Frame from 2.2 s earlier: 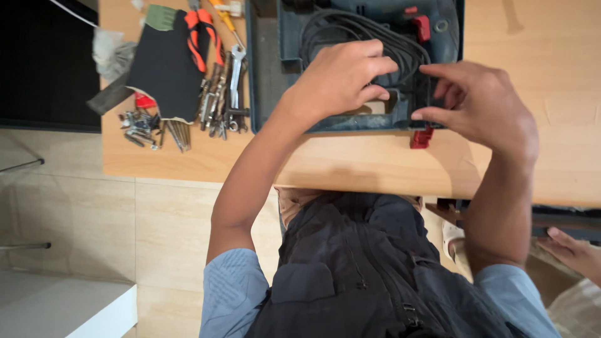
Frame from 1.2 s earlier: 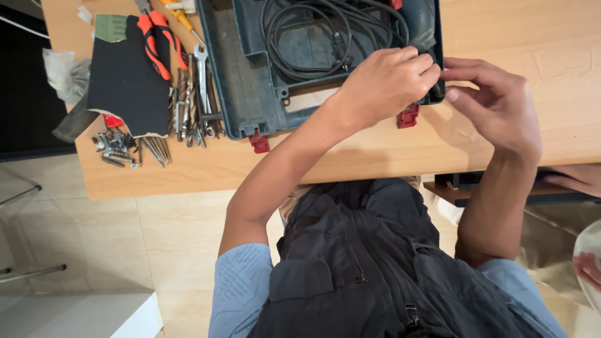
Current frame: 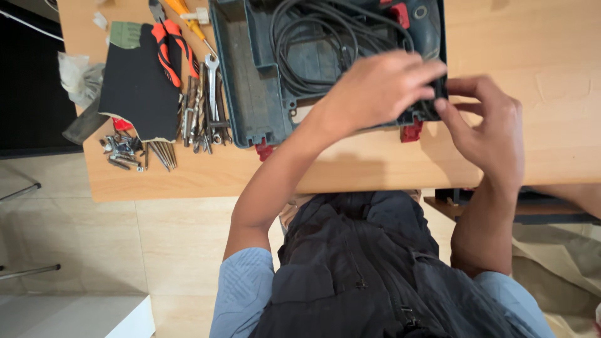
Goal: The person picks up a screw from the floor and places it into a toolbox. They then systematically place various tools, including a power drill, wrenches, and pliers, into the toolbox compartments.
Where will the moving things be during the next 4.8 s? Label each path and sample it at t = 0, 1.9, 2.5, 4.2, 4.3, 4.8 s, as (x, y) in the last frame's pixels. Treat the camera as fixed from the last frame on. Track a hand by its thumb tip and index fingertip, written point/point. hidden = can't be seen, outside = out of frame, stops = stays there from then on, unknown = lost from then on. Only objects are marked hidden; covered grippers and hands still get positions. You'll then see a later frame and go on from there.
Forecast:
coiled black power cord: (333, 45) (341, 9) (295, 11) (301, 21) (301, 23) (311, 35)
left hand: (426, 94)/(428, 75) outside (383, 48)/(381, 42) outside outside (317, 35)/outside
right hand: (439, 100)/(452, 88) (428, 7)/outside (419, 72)/(421, 60) (354, 17)/outside (354, 20)/(345, 1) (329, 23)/outside

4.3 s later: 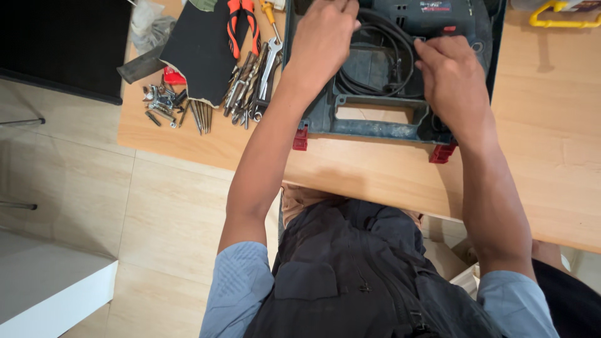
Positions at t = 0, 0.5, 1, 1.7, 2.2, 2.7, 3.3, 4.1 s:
coiled black power cord: (376, 53) (381, 66) (363, 52) (297, 90) (242, 122) stops
torn black sandpaper sheet: (199, 52) (199, 52) (199, 52) (199, 52) (199, 52) (185, 90) (177, 75) (153, 73)
left hand: (356, 24)/(351, 12) (377, 68)/(352, 22) (369, 83)/(349, 35) (179, 164)/(167, 167) (146, 165)/(130, 163) (160, 131)/(130, 121) (167, 125)/(150, 114) (137, 92)/(128, 76)
right hand: (421, 62)/(417, 44) (399, 60)/(400, 34) (385, 64)/(388, 27) (186, 159)/(172, 157) (164, 167)/(158, 164) (194, 162)/(192, 162) (193, 162)/(190, 160) (199, 128)/(190, 100)

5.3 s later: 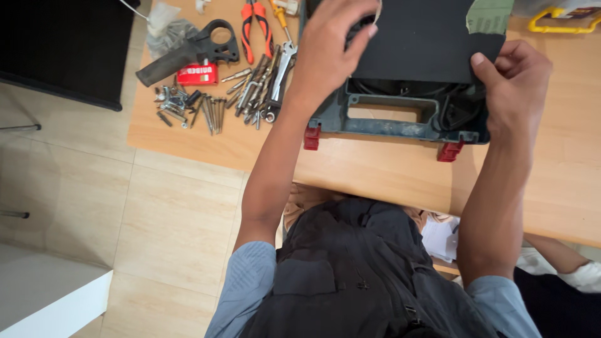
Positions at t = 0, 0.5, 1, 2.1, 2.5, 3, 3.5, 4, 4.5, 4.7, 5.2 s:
torn black sandpaper sheet: (427, 38) (443, 54) (446, 55) (377, 82) stops
shiny combination wrench: (280, 77) (280, 77) (280, 77) (280, 77) (280, 77) (285, 58) (290, 61) (270, 47) (302, 62) (309, 67) (298, 84)
left hand: (373, 29)/(371, 10) (408, 60)/(408, 51) (418, 78)/(421, 51) (244, 90)/(246, 82) (256, 100)/(253, 94) (284, 70)/(282, 69) (296, 68)/(284, 63) (282, 49)/(273, 49) (282, 46)/(276, 35) (278, 71)/(269, 69) (275, 83)/(274, 76)
right hand: (475, 58)/(486, 48) (466, 82)/(496, 58) (457, 68)/(472, 44) (348, 82)/(341, 72) (299, 81)/(299, 82) (307, 59)/(306, 56) (319, 51)/(319, 47) (304, 75)/(301, 60) (306, 66)/(311, 65) (311, 74)/(316, 45) (303, 89)/(305, 79)

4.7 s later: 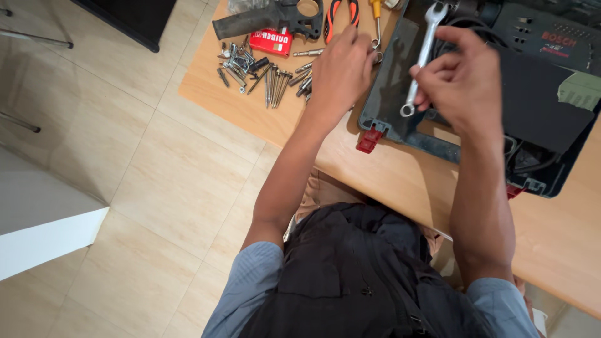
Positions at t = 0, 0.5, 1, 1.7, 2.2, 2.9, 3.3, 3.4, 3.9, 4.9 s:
shiny combination wrench: (423, 59) (398, 73) (408, 87) stops
silver wrench: hidden hidden (381, 38) (416, 53) (405, 75) (403, 80) stops
dark open-ended wrench: hidden hidden (356, 98) (356, 98) (369, 81) (391, 52) (474, 49) (480, 57) (440, 61) (458, 64)
large dull steel combination wrench: hidden (382, 63) (382, 63) (382, 63) (382, 63) (382, 63) (382, 63) (382, 63) (382, 63) (401, 66)
left hand: (375, 53)/(367, 47) (358, 64)/(361, 56) (376, 42)/(367, 40) (430, 27)/(430, 17) (375, 82)/(368, 72) (392, 37)/(382, 42) (454, 32)/(450, 27) (443, 26)/(443, 20) (374, 53)/(371, 52) (379, 73)/(384, 64)
right hand: (414, 67)/(431, 37) (394, 79)/(400, 70) (420, 50)/(423, 45) (411, 60)/(416, 60) (414, 78)/(425, 56) (403, 68)/(403, 60) (445, 68)/(451, 68) (452, 75)/(459, 76) (417, 90)/(431, 73) (475, 66)/(469, 68)

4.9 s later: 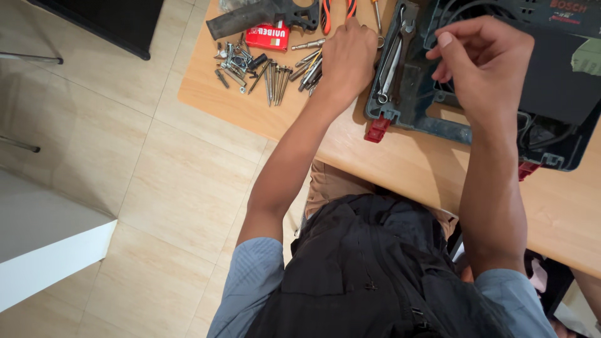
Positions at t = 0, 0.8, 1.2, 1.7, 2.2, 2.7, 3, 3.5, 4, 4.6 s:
large dull steel combination wrench: (374, 47) (359, 56) (378, 33) (416, 40) (393, 46) (363, 58) (372, 58) stops
long steel drill bit: hidden hidden hidden hidden (336, 55) (336, 55) (336, 55) (342, 62) (371, 33) (417, 29)
left hand: (356, 57)/(359, 47) (370, 29)/(361, 12) (377, 2)/outside (375, 7)/(374, 4) (306, 52)/(304, 50) (294, 73)/(292, 70) (319, 92)/(310, 76) (322, 86)/(312, 86) (351, 69)/(347, 68) (359, 65)/(352, 54)
right hand: (445, 38)/(439, 41) (396, 64)/(396, 54) (389, 65)/(389, 50) (414, 53)/(419, 55) (395, 71)/(401, 46) (385, 66)/(388, 50) (396, 39)/(397, 30) (374, 49)/(376, 38) (388, 35)/(386, 22) (420, 4)/outside

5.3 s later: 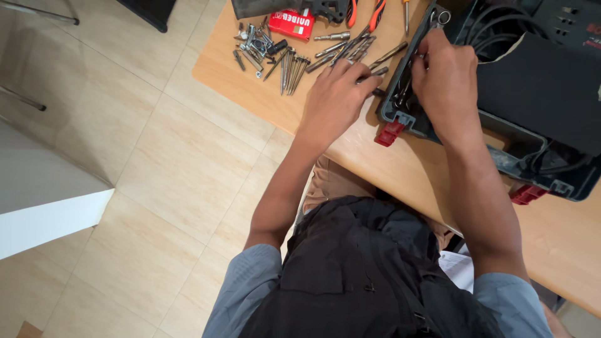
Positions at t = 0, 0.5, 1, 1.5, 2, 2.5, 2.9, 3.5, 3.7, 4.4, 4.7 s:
black T-shaped chuck key: (378, 92) (366, 116) (364, 105) (453, 70) (430, 79) (421, 78) (423, 80) (434, 94) hidden hidden hidden
left hand: (363, 91)/(373, 80) (365, 94)/(372, 80) (354, 108)/(356, 101) (438, 83)/(444, 66) (420, 69)/(423, 62) (414, 67)/(425, 61) (406, 68)/(421, 64) (406, 69)/(420, 66) (406, 70)/(420, 67) (337, 78)/(342, 68) (349, 93)/(348, 86)
right hand: (420, 57)/(425, 54) (406, 69)/(411, 63) (439, 49)/(442, 45) (462, 56)/(461, 45) (436, 68)/(443, 48) (420, 75)/(425, 69) (451, 64)/(455, 64) (438, 95)/(433, 91) (460, 80)/(443, 71) (420, 78)/(421, 63) (436, 70)/(433, 54)

